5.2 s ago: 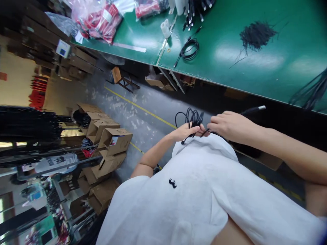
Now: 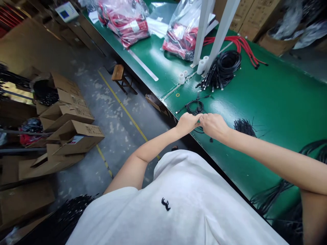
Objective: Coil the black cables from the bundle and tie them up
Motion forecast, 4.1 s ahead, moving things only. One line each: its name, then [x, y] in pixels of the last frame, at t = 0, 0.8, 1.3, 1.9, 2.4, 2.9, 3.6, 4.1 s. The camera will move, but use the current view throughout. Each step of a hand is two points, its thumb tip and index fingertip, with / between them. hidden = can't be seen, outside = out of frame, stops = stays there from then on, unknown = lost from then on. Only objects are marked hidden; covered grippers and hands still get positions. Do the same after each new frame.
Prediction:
black USB cable: [199, 122] [210, 130] [206, 132] [217, 133] [220, 131] [196, 108] [197, 103] [197, 103]
black twist tie: [200, 119] [201, 123] [201, 125] [207, 131] hidden hidden hidden hidden
left hand: [201, 124]/[203, 118] [211, 139]/[210, 135] [203, 130]/[204, 125] [212, 136]/[212, 134] [209, 129]/[208, 129] [187, 107]/[185, 104] [181, 110]/[182, 105] [190, 153]/[192, 152]
right hand: [205, 122]/[204, 123] [209, 125]/[208, 127] [204, 129]/[203, 130] [216, 137]/[216, 142] [217, 135]/[217, 135] [194, 120]/[192, 118] [197, 147]/[194, 145] [228, 186]/[227, 188]

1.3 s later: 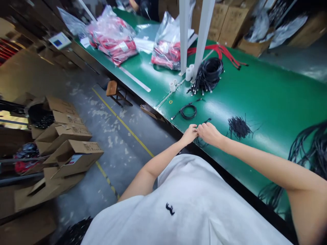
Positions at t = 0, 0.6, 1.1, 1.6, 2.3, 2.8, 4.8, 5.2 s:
black USB cable: [202, 135] [212, 135] [215, 132] [190, 113] [190, 108] stops
black USB cable: hidden hidden hidden hidden hidden [256, 186] outside [197, 199]
black twist tie: [197, 129] [203, 133] hidden hidden hidden hidden hidden hidden
left hand: [200, 133]/[200, 128] [209, 138]/[209, 136] [205, 131]/[205, 132] [181, 113]/[179, 110] [176, 116]/[176, 112] [191, 158]/[193, 157] [192, 213]/[189, 214] [149, 181]/[147, 183]
right hand: [200, 132]/[199, 133] [213, 138]/[214, 143] [214, 136]/[214, 135] [191, 124]/[188, 123] [197, 151]/[194, 149] [235, 187]/[234, 188] unknown

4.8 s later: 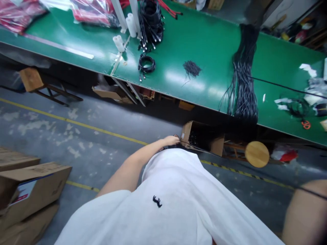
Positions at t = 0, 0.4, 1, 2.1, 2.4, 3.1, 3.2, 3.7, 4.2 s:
black USB cable: [230, 165] [183, 140] [170, 140] [165, 145] [160, 140] [159, 136] [163, 139] [131, 131] [168, 121]
left hand: [182, 145]/[180, 148] [136, 146]/[136, 148] [143, 148]/[149, 144] [173, 140]/[175, 144] [154, 129]/[161, 130] [169, 137]/[171, 139] [171, 139]/[175, 143] [120, 120]/[133, 120] [181, 125]/[181, 130]

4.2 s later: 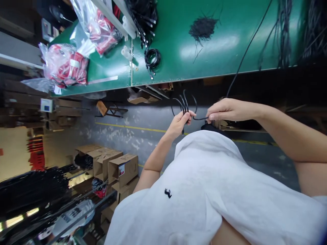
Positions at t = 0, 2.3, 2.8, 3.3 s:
black USB cable: [185, 109] [188, 101] [189, 100] [185, 96]
left hand: [191, 113]/[196, 116] [195, 107]/[204, 120] [201, 104]/[207, 117] [190, 100]/[194, 112]

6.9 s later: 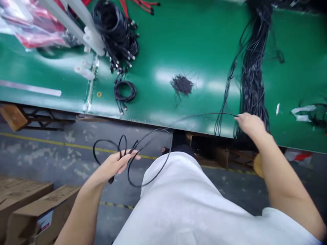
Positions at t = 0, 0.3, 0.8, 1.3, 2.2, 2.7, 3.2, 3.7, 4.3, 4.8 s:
black USB cable: [134, 154] [135, 171] [106, 175] [144, 178] [128, 170] [156, 183] [116, 177] [163, 179] [131, 170] [154, 189]
left hand: [132, 158]/[135, 160] [131, 174]/[135, 179] [59, 192]/[79, 178] [150, 183]/[156, 176] [112, 170]/[118, 164] [165, 190]/[170, 185] [106, 172]/[114, 169] [142, 181]/[147, 191] [129, 162]/[137, 158] [166, 201]/[169, 196]
right hand: [230, 118]/[233, 125] [188, 147]/[186, 138] [185, 145]/[184, 145] unknown

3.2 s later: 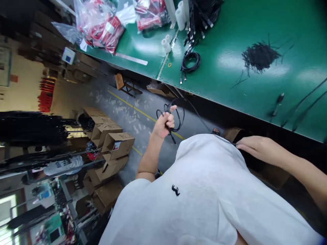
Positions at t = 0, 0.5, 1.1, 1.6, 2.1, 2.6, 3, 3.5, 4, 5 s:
black USB cable: [172, 118] [207, 133] [180, 121] [198, 135] [202, 137] [191, 132] [188, 125] [191, 125] [203, 110] [222, 103]
left hand: [168, 110]/[172, 111] [193, 122]/[193, 132] [183, 111]/[188, 112] [208, 144]/[208, 148] [191, 139]/[195, 142] [184, 125]/[182, 133] [177, 120]/[178, 129] [185, 125]/[184, 132] [201, 104]/[199, 116] [224, 102]/[218, 107]
right hand: [243, 144]/[240, 148] [235, 113]/[236, 118] [242, 134]/[240, 138] [217, 132]/[205, 128] [204, 136]/[208, 134] [202, 131]/[202, 125] [194, 116]/[197, 118] [192, 119]/[187, 103] [208, 99]/[203, 99] [221, 103]/[221, 105]

